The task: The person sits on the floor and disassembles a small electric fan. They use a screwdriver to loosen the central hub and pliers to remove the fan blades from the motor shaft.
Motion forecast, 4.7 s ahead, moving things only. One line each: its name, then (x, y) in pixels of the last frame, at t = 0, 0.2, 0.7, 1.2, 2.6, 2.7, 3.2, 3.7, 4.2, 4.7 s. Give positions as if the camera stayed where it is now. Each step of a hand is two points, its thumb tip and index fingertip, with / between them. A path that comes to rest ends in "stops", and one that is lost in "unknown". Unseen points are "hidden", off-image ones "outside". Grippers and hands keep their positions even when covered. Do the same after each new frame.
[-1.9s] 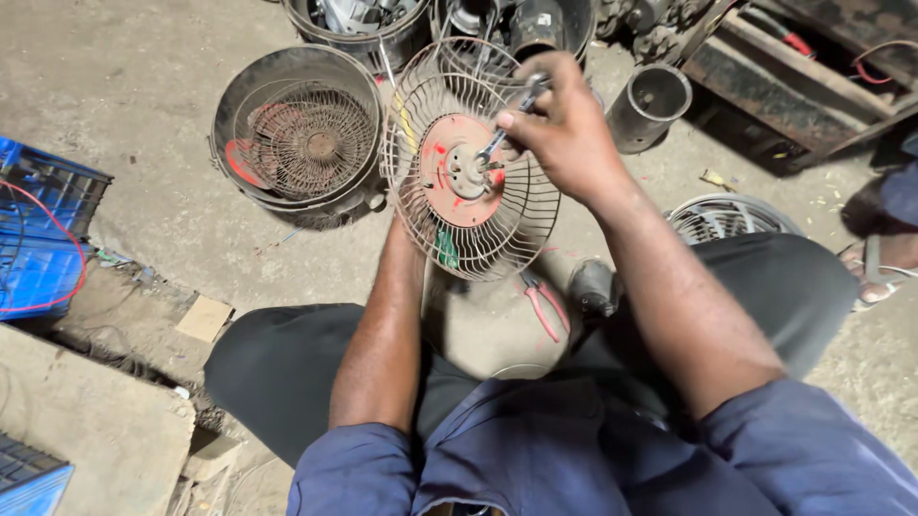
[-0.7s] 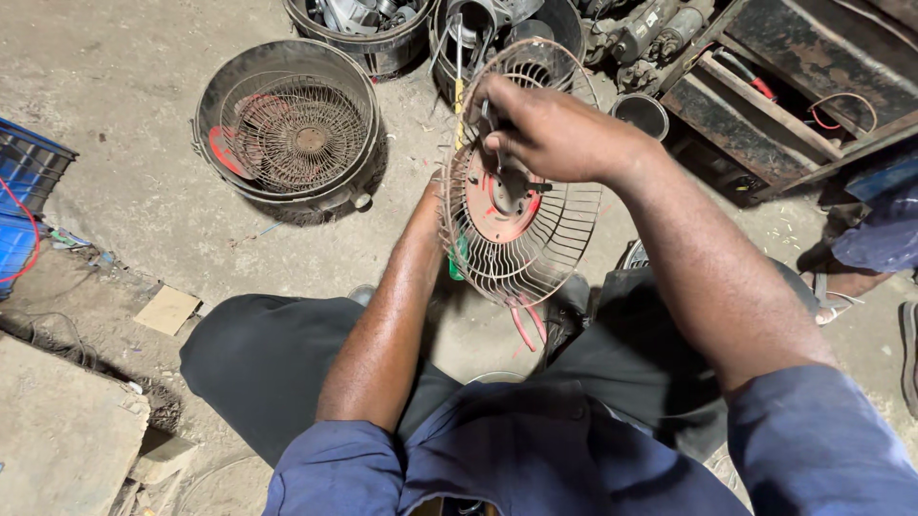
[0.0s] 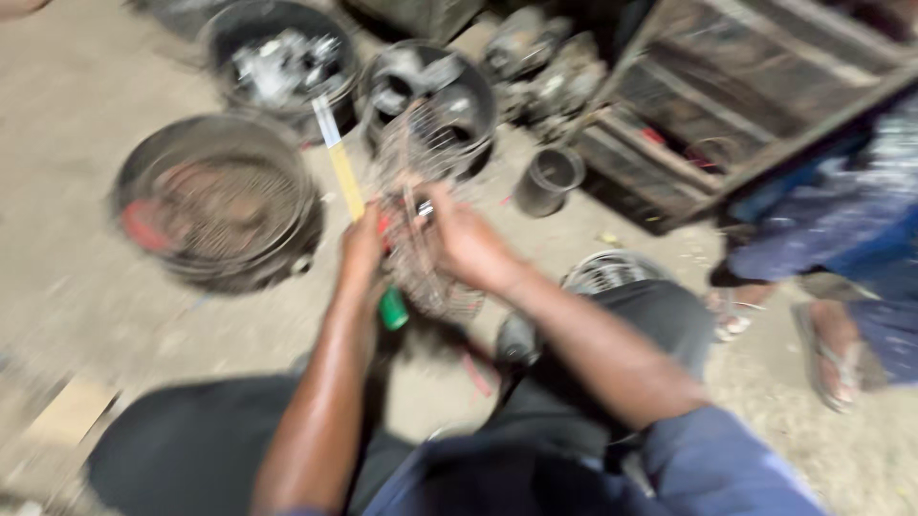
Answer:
small fan with red motor and wire guard: (410, 229) (413, 225) (424, 226) (424, 218) (421, 197) (417, 193) (419, 197) hidden hidden hidden
long yellow screwdriver with green handle: (351, 198) (344, 201) (349, 206) (353, 198) (324, 186) (315, 184) (300, 186) hidden hidden hidden
small steel wrench: (425, 209) (433, 211) (451, 216) (464, 223) (436, 241) (446, 247) (445, 259) (434, 244) (412, 268) (408, 273)
left hand: (373, 203)/(400, 207) (370, 194)/(383, 215) (379, 197)/(385, 216) (380, 188)/(398, 204) (376, 192)/(383, 178) (372, 193)/(375, 175) (369, 194)/(366, 176) unknown
right hand: (425, 227)/(417, 190) (417, 226)/(427, 198) (436, 215)/(441, 201) (442, 224)/(446, 206) (441, 265)/(440, 237) (444, 263)/(438, 233) (443, 268)/(435, 237) (436, 284)/(439, 229) (397, 302)/(427, 222) (393, 305)/(430, 224)

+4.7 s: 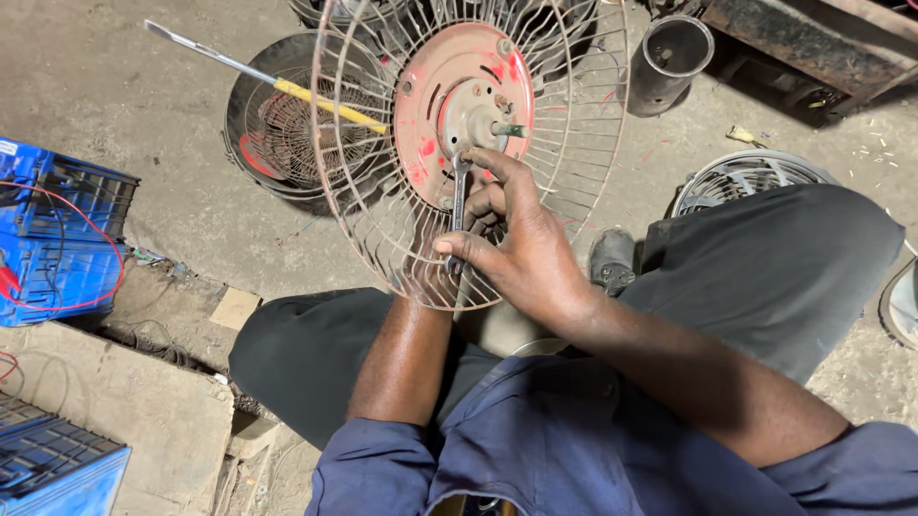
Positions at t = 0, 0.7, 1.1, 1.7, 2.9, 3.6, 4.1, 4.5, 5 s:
small fan with red motor and wire guard: hidden hidden hidden (469, 121) (469, 211) (490, 235) stops
long yellow screwdriver with green handle: hidden hidden hidden (351, 116) (418, 189) (462, 209) (439, 173) (423, 230) (380, 158)
small steel wrench: (458, 209) (467, 202) (474, 198) (490, 190) (494, 230) (524, 239) (528, 236) (528, 233) (531, 229)
right hand: (442, 246)/(483, 149) (456, 233)/(486, 143) (468, 220)/(487, 141) (494, 168)/(478, 140) (501, 198)/(485, 210) (527, 209)/(511, 225) (534, 209)/(516, 225) (533, 207)/(523, 222) (540, 204)/(521, 218)

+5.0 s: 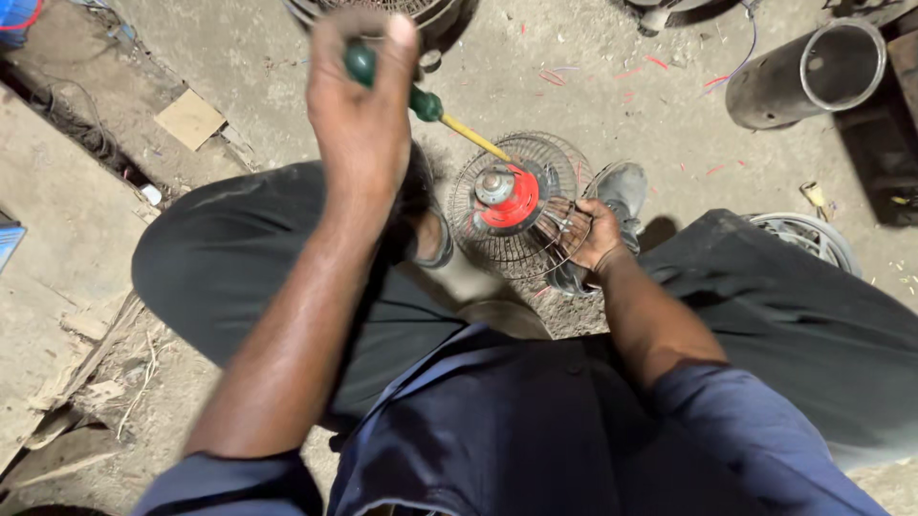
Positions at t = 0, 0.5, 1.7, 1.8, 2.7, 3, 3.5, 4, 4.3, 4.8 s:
small fan with red motor and wire guard: (511, 199) (512, 192) (514, 188) (514, 187) (533, 226) (519, 188) (522, 186) (529, 189) (527, 188) (520, 187)
long yellow screwdriver with green handle: (453, 125) (433, 94) (442, 102) (439, 98) (494, 136) (470, 89) (460, 98) (442, 118) (438, 111) (455, 93)
left hand: (410, 32)/(393, 31) outside/(362, 10) (403, 6)/(422, 26) (407, 0)/(427, 29) outside outside/(447, 5) (419, 9)/(429, 25) outside outside/(426, 3) outside/(430, 21)
right hand: (580, 201)/(551, 202) (582, 190)/(559, 197) (583, 180)/(555, 185) stops

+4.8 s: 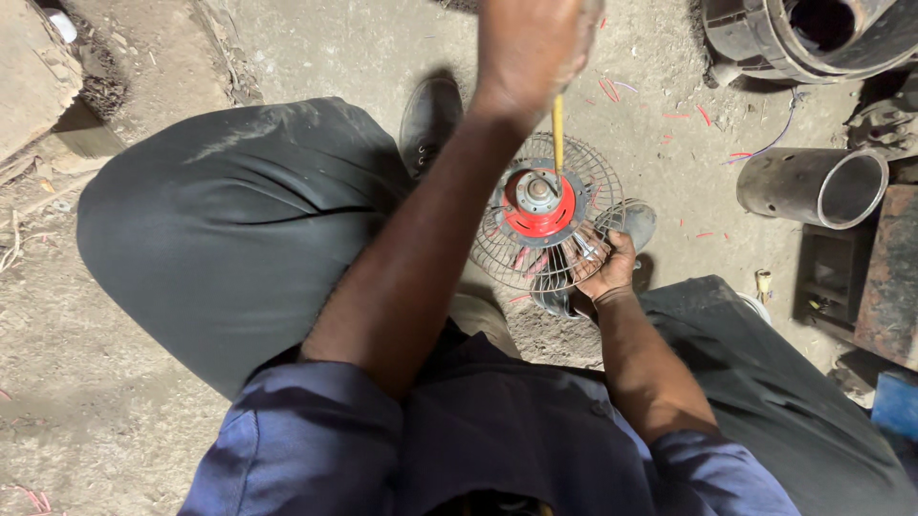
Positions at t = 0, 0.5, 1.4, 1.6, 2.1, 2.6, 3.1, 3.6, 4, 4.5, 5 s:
long yellow screwdriver with green handle: (558, 118) (518, 94) (630, 166) (644, 163) (615, 219) (543, 187) (581, 211) (577, 237) (559, 229) stops
small steel wrench: (582, 245) (582, 244) (579, 248) (582, 246) (563, 247) stops
left hand: outside/(569, 23) outside (747, 0)/(706, 62) outside/(677, 61) (624, 193)/(593, 165) (490, 168)/(499, 154) (548, 218)/(572, 191) (530, 260)/(572, 231) (512, 254)/(545, 221) (503, 256)/(539, 225) (511, 260)/(545, 226)
right hand: (614, 227)/(581, 217) (614, 227)/(578, 215) (610, 231)/(580, 220) (614, 229)/(583, 218) (591, 237)/(562, 226) stops

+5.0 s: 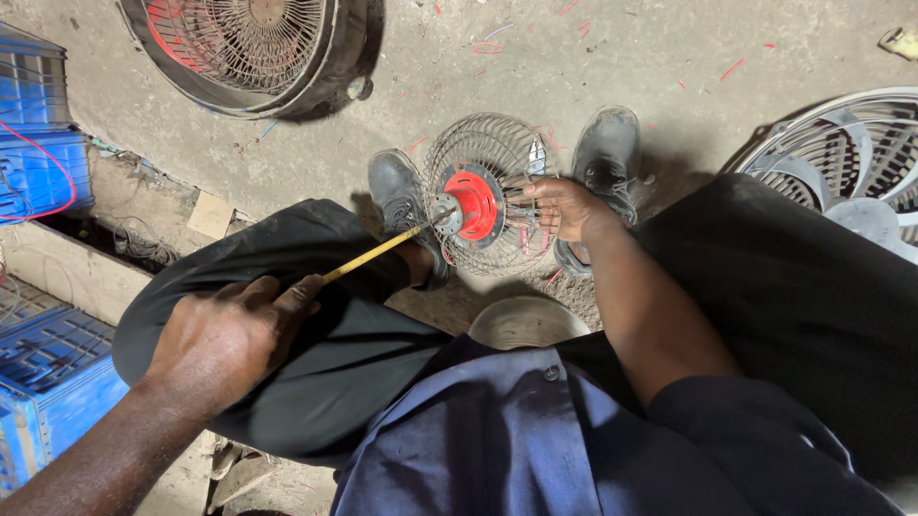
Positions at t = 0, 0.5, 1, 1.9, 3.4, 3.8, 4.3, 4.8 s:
long yellow screwdriver with green handle: (351, 265) (352, 266) (353, 262) (351, 267) (349, 228) (348, 232) (343, 227) (347, 250)
left hand: (297, 321)/(326, 272) (285, 322)/(325, 269) (295, 321)/(331, 268) (302, 321)/(320, 279) (272, 266)/(301, 219) (259, 265)/(296, 225) (285, 251)/(285, 233) (282, 302)/(310, 250)

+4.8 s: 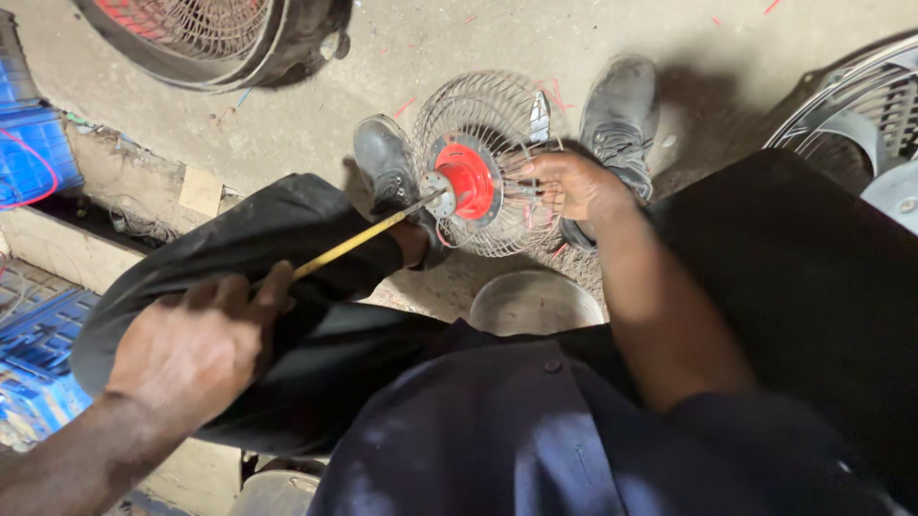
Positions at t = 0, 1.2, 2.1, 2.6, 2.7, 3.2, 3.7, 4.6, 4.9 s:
long yellow screwdriver with green handle: (324, 258) (301, 262) (297, 255) (297, 248) (295, 249) (297, 237) (298, 232) (305, 235) (303, 258)
small steel wrench: (519, 189) (517, 190) (516, 190) (517, 191) (517, 190) (517, 191) (518, 190) (524, 148) (524, 146)
left hand: (257, 322)/(283, 262) (265, 313)/(253, 268) (257, 299)/(223, 274) (209, 294)/(219, 251) (201, 290)/(218, 242) (238, 279)/(207, 260) (250, 270)/(202, 258) (259, 294)/(231, 290) (279, 295)/(257, 293)
right hand: (533, 169)/(527, 169) (533, 165)/(526, 169) (534, 169)/(522, 171) (529, 167)/(519, 167) (531, 168)/(521, 169) (530, 169)/(520, 174) (528, 171)/(527, 173) (542, 125)/(523, 145) (552, 112)/(520, 128)

